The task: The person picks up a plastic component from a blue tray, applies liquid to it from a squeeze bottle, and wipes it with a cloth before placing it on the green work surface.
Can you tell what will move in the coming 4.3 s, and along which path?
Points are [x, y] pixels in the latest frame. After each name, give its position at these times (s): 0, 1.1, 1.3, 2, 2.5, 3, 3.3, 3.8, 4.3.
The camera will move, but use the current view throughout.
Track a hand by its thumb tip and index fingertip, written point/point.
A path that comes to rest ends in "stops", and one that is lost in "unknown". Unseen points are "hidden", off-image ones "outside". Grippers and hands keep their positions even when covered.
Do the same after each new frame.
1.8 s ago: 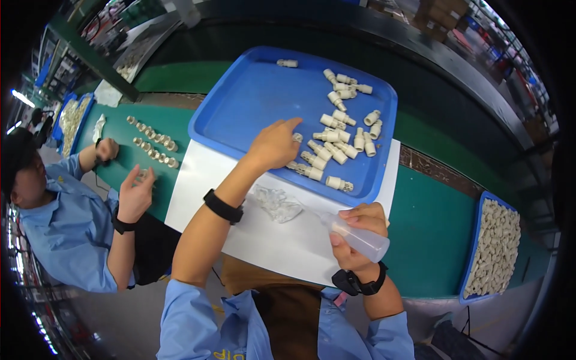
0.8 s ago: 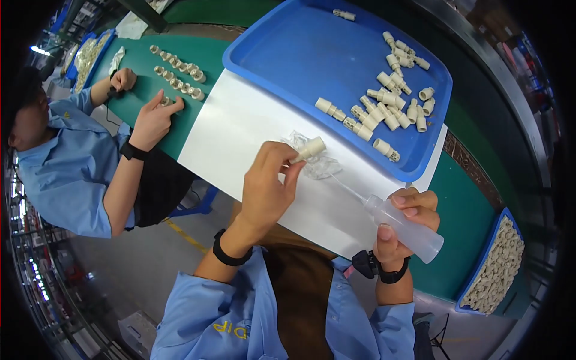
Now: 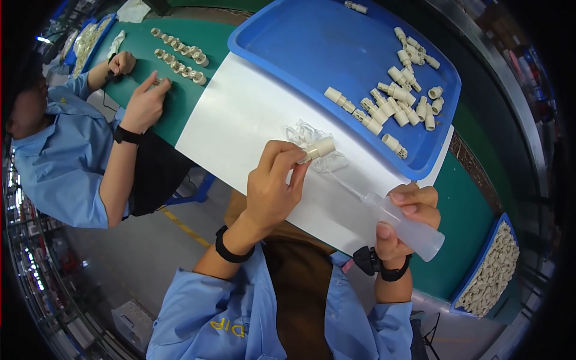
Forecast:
translucent squeeze bottle: [407, 228] [402, 228] [402, 229] [401, 230] [408, 229] [417, 228] [423, 221] [418, 214] [420, 225]
cream plastic component: [317, 150] [326, 153] [326, 153] [320, 152] [166, 102] [197, 77] [159, 90] stops
cream plastic component: [338, 99] [338, 99] [338, 99] [338, 99] [338, 99] [338, 99] [334, 101] [327, 103] [318, 107]
left hand: [304, 163]/[301, 154] [314, 168]/[308, 155] [314, 169]/[308, 157] [294, 151]/[311, 157] [172, 100]/[173, 92] [218, 78]/[217, 69] [337, 102]/[344, 93] [325, 84]/[331, 77] [307, 121]/[305, 108]
right hand: [372, 219]/[404, 206] [367, 218]/[397, 208] [367, 219]/[398, 210] [367, 221]/[399, 212] [379, 224]/[407, 211] [388, 216]/[416, 207] [400, 213]/[425, 201] [398, 205]/[425, 196] [394, 217]/[419, 204]

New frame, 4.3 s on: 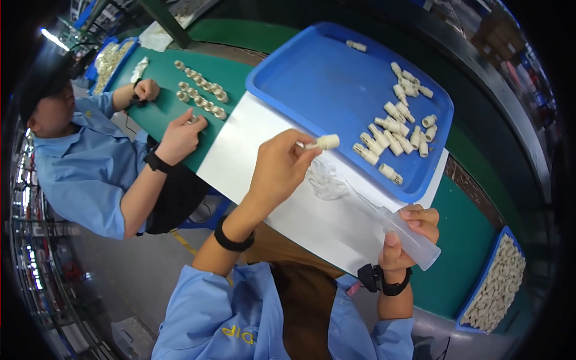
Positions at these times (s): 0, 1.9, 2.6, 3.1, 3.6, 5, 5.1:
translucent squeeze bottle: [410, 239] [399, 248] [401, 246] [401, 241] [418, 226] [389, 214] [377, 209]
cream plastic component: [322, 143] [332, 182] [209, 127] [206, 128] hidden [197, 121] [197, 121]
cream plastic component: [356, 46] [356, 46] [356, 46] [356, 46] [356, 46] [294, 163] [297, 168]
left hand: [314, 155]/[312, 144] [315, 183]/[323, 187] [207, 136]/[203, 131] [206, 123]/[206, 111] [335, 38]/[328, 27] [287, 174]/[288, 169] [287, 179]/[290, 175]
right hand: [386, 233]/[409, 221] [370, 245]/[397, 231] [377, 244]/[401, 230] [374, 234]/[398, 224] [394, 220]/[417, 210] [366, 213]/[385, 196] [359, 211]/[375, 194]

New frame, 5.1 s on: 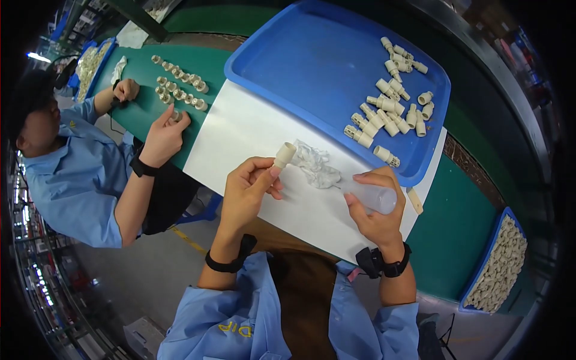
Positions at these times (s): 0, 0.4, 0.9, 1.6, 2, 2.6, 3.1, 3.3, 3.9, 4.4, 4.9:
translucent squeeze bottle: [373, 195] [409, 234] [395, 233] [396, 233] [398, 235] [404, 234] [396, 222] [398, 224] [418, 218] [409, 215] [419, 228]
cream plastic component: [284, 157] [309, 167] [325, 173] [323, 170] [322, 172] [257, 145] [180, 120] [181, 119] [188, 119] stops
cream plastic component: [380, 103] [380, 103] [380, 103] [380, 103] [380, 103] [380, 103] [380, 103] [380, 103] [382, 104] [375, 77] [316, 149]
left hand: [275, 168]/[278, 163] [305, 178]/[298, 168] [310, 184]/[310, 178] [309, 183]/[305, 174] [300, 172]/[310, 175] [249, 156]/[262, 153] [178, 118]/[181, 113] [179, 117]/[180, 110] [363, 97]/[364, 87] [363, 89]/[354, 82] [306, 160]/[302, 151]
right hand: [354, 198]/[370, 179] [381, 234]/[407, 214] [362, 227]/[390, 216] [365, 230]/[392, 215] [367, 232]/[393, 218] [375, 227]/[402, 215] [371, 219]/[394, 204] [369, 213]/[393, 203] [393, 203]/[418, 196] [387, 199]/[411, 192] [391, 224]/[418, 208]

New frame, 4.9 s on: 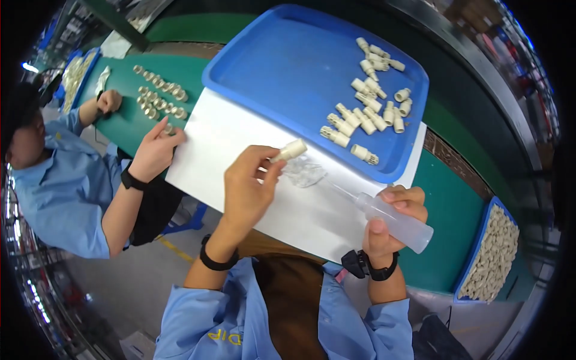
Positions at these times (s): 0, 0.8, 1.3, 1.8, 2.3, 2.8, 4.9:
translucent squeeze bottle: [398, 223] [357, 202] [374, 231] [374, 230] [376, 232] [377, 234] hidden
cream plastic component: [290, 151] [279, 163] [299, 174] [296, 174] [294, 171] [294, 172] [166, 129]
left hand: [281, 163]/[277, 155] [272, 174]/[266, 166] [284, 186]/[285, 178] [287, 186]/[284, 179] [286, 186]/[282, 177] [270, 174]/[285, 175] [330, 111]/[332, 105]
right hand: [369, 220]/[395, 203] [331, 204]/[348, 183] [341, 228]/[368, 213] [340, 226]/[366, 213] [341, 227]/[368, 214] [342, 228]/[370, 216] unknown

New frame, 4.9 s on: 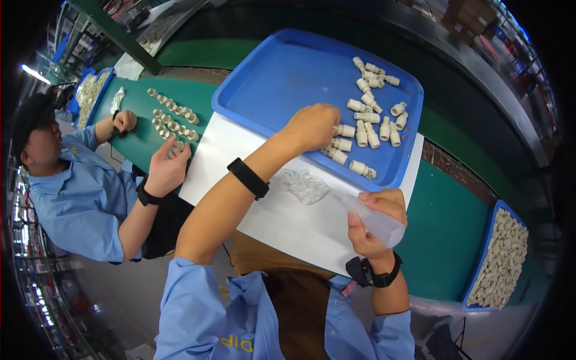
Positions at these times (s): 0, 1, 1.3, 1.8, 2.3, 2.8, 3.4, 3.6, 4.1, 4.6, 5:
translucent squeeze bottle: hidden [375, 239] [373, 237] [374, 239] [374, 240] [374, 240] [374, 230] [380, 229] [380, 221] [353, 198] [388, 228]
cream plastic component: [343, 130] [299, 188] [304, 189] [300, 188] [299, 187] [289, 185] [178, 160] stops
cream plastic component: [339, 144] [339, 144] [339, 144] [339, 144] [339, 144] [339, 144] [339, 144] [339, 144] [339, 143] [333, 124] [293, 175]
left hand: [332, 130]/[334, 124] [292, 198]/[290, 195] [295, 200]/[294, 197] [295, 200]/[290, 190] [292, 196]/[290, 188] [270, 185]/[286, 191] [175, 160]/[174, 153] [179, 155]/[177, 147] [327, 138]/[329, 129] [325, 130]/[322, 125] [290, 185]/[285, 175]

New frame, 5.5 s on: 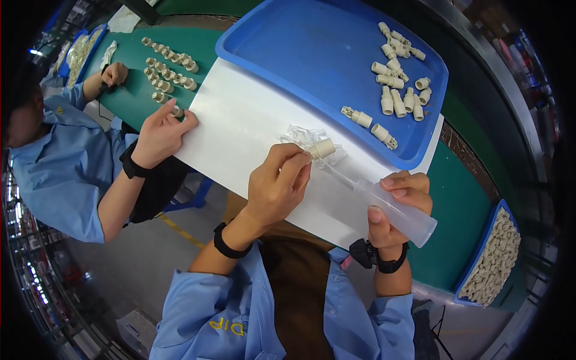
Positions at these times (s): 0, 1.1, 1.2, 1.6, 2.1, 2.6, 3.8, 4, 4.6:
translucent squeeze bottle: [400, 213] [401, 216] [401, 216] [398, 215] [398, 209] [404, 207] [414, 212] [406, 221] [399, 208]
cream plastic component: [318, 150] [318, 148] [317, 148] [309, 146] [185, 107] hidden [197, 105] stops
cream plastic component: [356, 116] [356, 116] [356, 116] [356, 116] [356, 116] [356, 116] [309, 107] [308, 137] [303, 145]
left hand: [303, 162]/[305, 156] [297, 150]/[306, 151] [295, 148]/[307, 152] [287, 144]/[307, 156] [184, 109]/[185, 103] [208, 100]/[207, 89] [298, 121]/[294, 111] [299, 152]/[295, 141] [293, 158]/[293, 148]
right hand: [366, 211]/[395, 192] [365, 209]/[394, 196] [365, 209]/[394, 197] [364, 208]/[392, 196] [370, 205]/[393, 190] [374, 197]/[399, 186] [383, 210]/[411, 191] [374, 221]/[405, 199] [363, 198]/[388, 186]

